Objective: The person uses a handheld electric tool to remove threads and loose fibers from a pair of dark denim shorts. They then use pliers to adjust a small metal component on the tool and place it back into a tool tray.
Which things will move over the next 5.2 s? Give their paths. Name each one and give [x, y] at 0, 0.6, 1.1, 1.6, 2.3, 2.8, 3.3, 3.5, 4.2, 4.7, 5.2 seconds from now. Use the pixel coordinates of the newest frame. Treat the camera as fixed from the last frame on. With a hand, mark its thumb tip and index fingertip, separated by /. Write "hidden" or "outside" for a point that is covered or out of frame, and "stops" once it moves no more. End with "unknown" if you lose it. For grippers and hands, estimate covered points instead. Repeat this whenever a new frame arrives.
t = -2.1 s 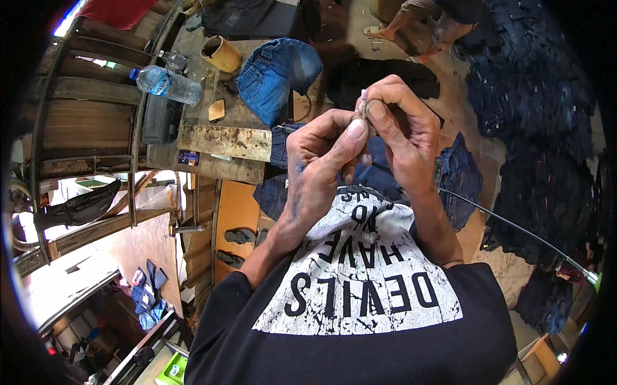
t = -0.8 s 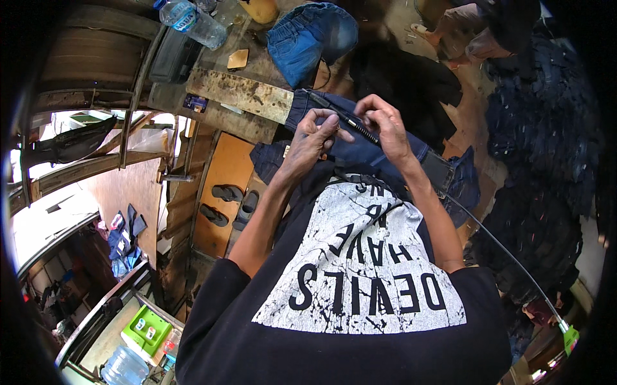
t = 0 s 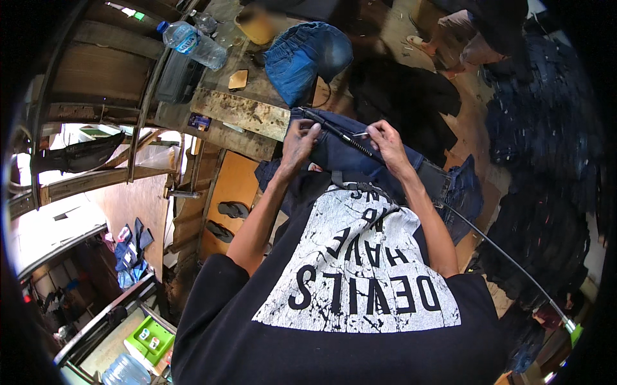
black rotary tool handpiece: [323, 124] [318, 112] [388, 35] [362, 110] [385, 116] [424, 126] [428, 126] [427, 119] [463, 121] [455, 115] [441, 106]
thin metal pin: [362, 134] [365, 138] [380, 127] [420, 97] [448, 88] [429, 67] [429, 78] [429, 74] [460, 64] [449, 67] [433, 63]
left hand: [321, 123]/[310, 124] [323, 110]/[312, 107] [377, 40]/[369, 8] [365, 105]/[371, 66] [378, 124]/[392, 73] [440, 162]/[435, 112] [441, 170]/[433, 103] [441, 165]/[430, 98] [468, 169]/[461, 87] [468, 159]/[456, 80] [456, 149]/[438, 79]
right hand: [366, 128]/[365, 131] [371, 137]/[369, 136] [465, 102]/[466, 93] [427, 106]/[427, 95] [452, 107]/[456, 85] [457, 83]/[449, 72] [469, 85]/[449, 73] [467, 89]/[448, 72] [495, 84]/[482, 64] [475, 80]/[472, 61] [458, 75]/[454, 58]

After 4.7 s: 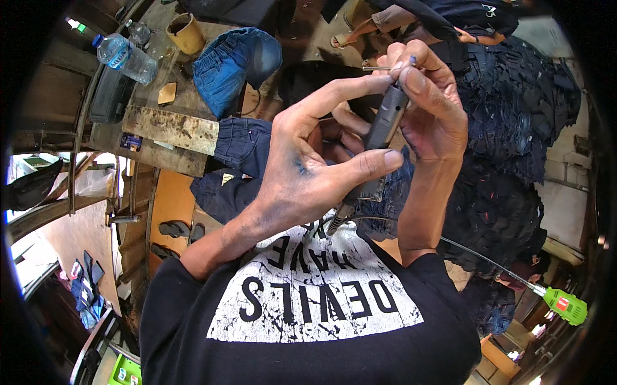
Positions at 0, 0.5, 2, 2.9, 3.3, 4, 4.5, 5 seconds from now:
black rotary tool handpiece: [385, 120] [369, 112] [350, 102] [344, 100] [339, 104] [291, 109] [205, 130] [178, 148]
thin metal pin: [380, 68] [362, 65] [394, 60] [365, 100] [346, 105] [297, 110] hidden hidden
left hand: [402, 161]/[387, 81] [388, 152]/[368, 81] [369, 137]/[345, 66] [357, 125]/[343, 68] [351, 133]/[339, 75] [306, 117]/[295, 85] [205, 131]/[202, 115] [175, 159]/[180, 140]
right hand: [408, 80]/[406, 61] [390, 76]/[386, 59] [415, 77]/[401, 59] [369, 107]/[377, 87] [346, 113]/[362, 90] [324, 118]/[316, 96] [281, 154]/[273, 150] [187, 76]/[193, 66]

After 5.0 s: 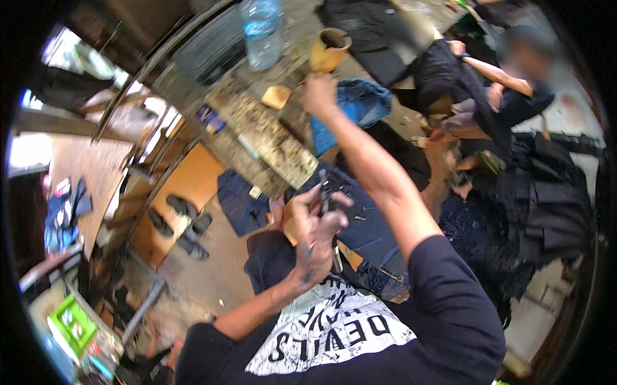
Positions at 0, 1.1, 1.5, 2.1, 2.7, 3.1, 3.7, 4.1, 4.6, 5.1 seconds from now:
black rotary tool handpiece: [325, 200] [455, 255] [480, 279] [473, 268] [471, 268] [462, 255] [437, 248] [419, 241] [420, 224] [442, 242]
thin metal pin: hidden [448, 267] [474, 288] [474, 273] [470, 272] [452, 255] [435, 246] [413, 244] [411, 225] [437, 246]
pliers with black and yellow handles: [307, 87] [476, 234] [493, 273] [490, 262] [480, 266] [470, 256] [352, 187] [295, 158] [308, 170] [308, 170]
left hand: [327, 216]/[320, 187] [453, 288]/[457, 228] [474, 308]/[487, 249] [476, 291]/[483, 244] [467, 275]/[488, 251] [466, 257]/[472, 242] [446, 246]/[456, 226] [427, 243]/[439, 218] [425, 225]/[437, 207] [447, 247]/[446, 237]
right hand: [301, 91]/[310, 83] [469, 237]/[467, 226] [481, 276]/[482, 266] [479, 259]/[492, 256] [466, 257]/[476, 247] [457, 248]/[467, 238] [384, 202]/[384, 190] [297, 167]/[301, 153] [441, 206]/[431, 196] [455, 239]/[460, 239]

